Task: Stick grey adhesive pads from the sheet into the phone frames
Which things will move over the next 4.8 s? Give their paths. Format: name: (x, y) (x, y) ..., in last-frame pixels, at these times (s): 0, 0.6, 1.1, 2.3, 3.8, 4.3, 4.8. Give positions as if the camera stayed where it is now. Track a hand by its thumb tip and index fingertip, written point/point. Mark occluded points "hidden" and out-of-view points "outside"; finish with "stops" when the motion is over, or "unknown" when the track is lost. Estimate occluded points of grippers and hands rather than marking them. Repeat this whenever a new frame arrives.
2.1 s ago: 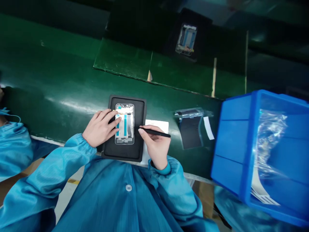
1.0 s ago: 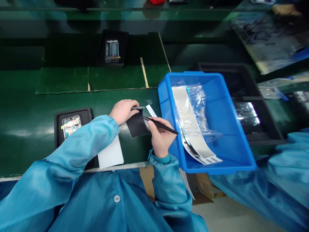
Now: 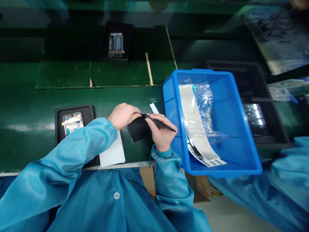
black tweezers: (160, 123) (154, 119) (86, 116) (85, 115) (115, 136) (115, 138) (132, 143)
black tray with phone frame: (76, 132) (76, 132) (76, 132) (76, 132) (57, 138) outside outside
black tray with phone frame: (117, 43) (117, 43) (117, 43) (117, 43) (117, 43) (117, 43) (106, 50)
black adhesive sheet on clear film: (139, 128) (132, 122) stops
left hand: (140, 114)/(141, 116) (118, 109)/(120, 97) (64, 128)/(69, 122) (67, 131)/(72, 122) (43, 129)/(45, 128) (83, 75)/(82, 68) (93, 62)/(92, 62)
right hand: (147, 119)/(150, 117) (137, 116)/(141, 114) (73, 120)/(78, 119) (72, 119)/(78, 118) (105, 137)/(109, 134) (105, 139)/(107, 137) (122, 142)/(122, 140)

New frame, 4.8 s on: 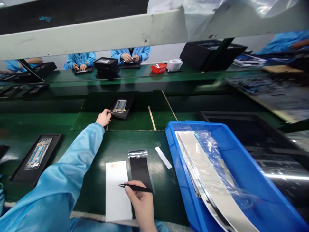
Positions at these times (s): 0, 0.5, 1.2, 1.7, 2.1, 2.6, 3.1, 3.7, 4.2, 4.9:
black tweezers: (137, 188) (142, 192) (137, 179) (129, 164) (128, 165) (128, 166) (128, 166) (128, 166) (128, 166) (123, 171)
black tray with phone frame: (120, 106) (80, 127) (87, 174) stops
white backing sheet: (117, 189) (117, 189) (117, 189) (117, 190) (118, 189) (117, 189) (117, 189) (116, 189) (117, 188) (109, 188)
left hand: (111, 113)/(110, 113) (68, 124)/(66, 122) (86, 141)/(93, 137) (115, 167)/(116, 161) (115, 166)/(115, 164) (115, 165)/(115, 166) (115, 166)/(115, 165) (115, 166)/(114, 166) (115, 165)/(115, 165) (107, 167)/(107, 168)
right hand: (126, 185)/(127, 182) (130, 190)/(132, 186) (127, 178)/(131, 174) (120, 164)/(123, 161) (120, 165)/(122, 162) (120, 166)/(122, 163) (120, 166)/(121, 163) (119, 166)/(121, 163) (119, 166)/(122, 163) (113, 171)/(116, 167)

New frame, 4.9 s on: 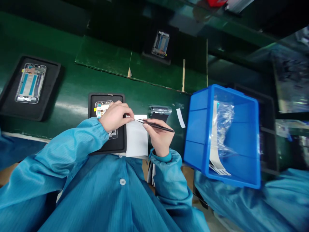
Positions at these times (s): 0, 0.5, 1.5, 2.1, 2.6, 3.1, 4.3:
black tweezers: (157, 126) (145, 126) (121, 110) stops
white backing sheet: (137, 137) (144, 124) stops
small grey adhesive pad: (136, 120) (126, 122) (107, 112) stops
left hand: (133, 119)/(132, 120) (123, 121)/(122, 121) (98, 120)/(99, 113) (97, 119)/(98, 113) (96, 119)/(99, 113) (96, 119)/(99, 113) (101, 121)/(103, 114)
right hand: (143, 124)/(147, 120) (131, 124)/(134, 121) (108, 111)/(111, 110) stops

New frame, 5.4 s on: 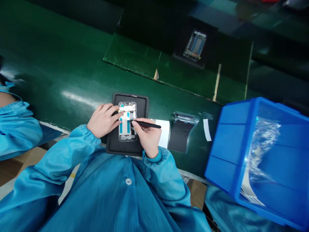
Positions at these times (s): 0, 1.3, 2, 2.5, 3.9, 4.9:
black tweezers: (146, 124) (184, 146) (186, 148) (189, 148) (218, 135) (214, 134)
black tray with phone frame: (127, 124) (112, 118) (69, 88) stops
black tray with phone frame: (196, 44) (196, 44) (205, 39) (162, 46) (131, 124) (131, 124)
left hand: (121, 121)/(123, 114) (97, 107)/(93, 107) (185, 66)/(184, 56) (147, 50)/(141, 41) (181, 119)/(181, 118) (182, 120)/(182, 120)
right hand: (133, 122)/(136, 120) (170, 142)/(172, 139) (179, 144)/(175, 142) (178, 145)/(177, 142) (204, 128)/(207, 126) (199, 127)/(201, 125)

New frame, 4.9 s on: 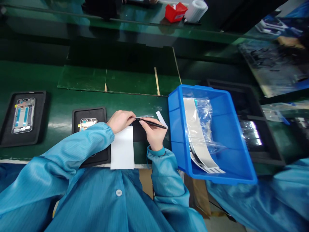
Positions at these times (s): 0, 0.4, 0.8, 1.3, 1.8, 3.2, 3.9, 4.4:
black tweezers: (152, 122) (153, 121) (127, 122) (102, 120) (100, 119) (100, 119) (106, 118) (136, 129)
black adhesive sheet on clear film: (139, 130) (139, 130) (137, 121) stops
left hand: (133, 119)/(135, 119) (133, 118)/(133, 116) (83, 124)/(83, 122) (83, 141)/(80, 146) (82, 134)/(85, 133) (83, 131)/(86, 127) (84, 134)/(90, 127) (99, 129)/(102, 127)
right hand: (140, 121)/(142, 118) (142, 119)/(144, 117) (115, 125)/(118, 123) (90, 123)/(95, 122) (90, 122)/(94, 122) (90, 123)/(94, 123) (92, 121)/(96, 121) (126, 128)/(130, 124)

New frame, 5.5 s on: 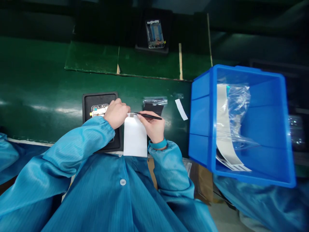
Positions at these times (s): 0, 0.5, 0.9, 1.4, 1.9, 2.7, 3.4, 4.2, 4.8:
black tweezers: (148, 116) (149, 116) (149, 116) (149, 116) (155, 120) (130, 125) (116, 114) (113, 115) (113, 115)
white backing sheet: (135, 135) (135, 135) (135, 135) (135, 136) (135, 136) (138, 123) stops
small grey adhesive pad: (132, 115) (132, 115) (132, 115) (132, 115) (134, 115) (113, 124) (104, 116) stops
left hand: (126, 113)/(127, 115) (126, 114)/(126, 115) (126, 113)/(126, 115) (126, 113)/(127, 114) (125, 115)/(129, 112) (109, 123)/(111, 124) (93, 123)/(95, 119) stops
right hand: (138, 115)/(140, 113) (138, 115)/(140, 113) (138, 115)/(140, 112) (138, 115)/(140, 113) (141, 117)/(144, 115) (116, 125)/(120, 122) (102, 115)/(108, 114) (100, 115)/(105, 115) (101, 116)/(105, 115)

